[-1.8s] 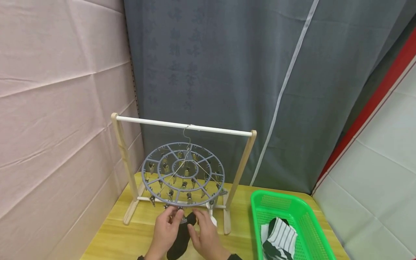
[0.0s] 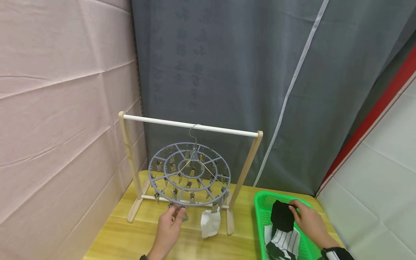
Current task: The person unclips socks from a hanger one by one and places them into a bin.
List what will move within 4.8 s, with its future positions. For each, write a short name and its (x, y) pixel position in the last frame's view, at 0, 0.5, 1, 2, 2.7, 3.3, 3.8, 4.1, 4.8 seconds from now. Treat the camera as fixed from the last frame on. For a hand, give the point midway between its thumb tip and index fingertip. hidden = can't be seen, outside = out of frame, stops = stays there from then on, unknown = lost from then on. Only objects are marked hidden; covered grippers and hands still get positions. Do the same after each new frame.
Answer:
black sock: (282, 216) (277, 221) (273, 237) (284, 237) stops
white sock: (210, 223) (210, 223) (210, 223) (210, 223) (210, 223) (210, 223) (210, 223) (210, 223) (196, 241)
left hand: (186, 213) (186, 212) (188, 213) (198, 208) (193, 205) (178, 205) (186, 212) stops
right hand: (293, 209) (287, 225) (265, 227) (218, 193) (214, 199) (207, 198) (204, 200) (205, 202) (191, 222)

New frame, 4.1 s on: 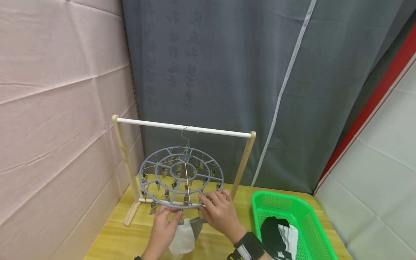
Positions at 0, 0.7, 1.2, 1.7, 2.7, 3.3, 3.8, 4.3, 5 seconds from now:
white sock: (183, 238) (182, 238) (180, 239) (193, 243) (288, 204) (286, 214) (284, 230) stops
right hand: (200, 202) (187, 223) (182, 228) (201, 238) (300, 202) unknown

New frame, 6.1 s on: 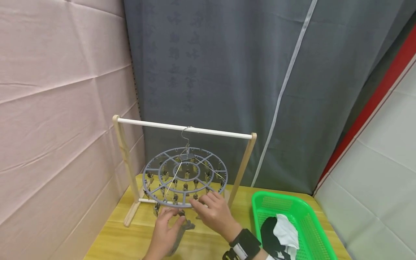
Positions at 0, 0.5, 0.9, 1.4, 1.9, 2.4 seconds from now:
gray sock: (180, 235) (180, 235) (181, 234) (182, 236) (200, 240) hidden
right hand: (191, 205) (191, 207) (189, 225) (190, 229) (213, 234) unknown

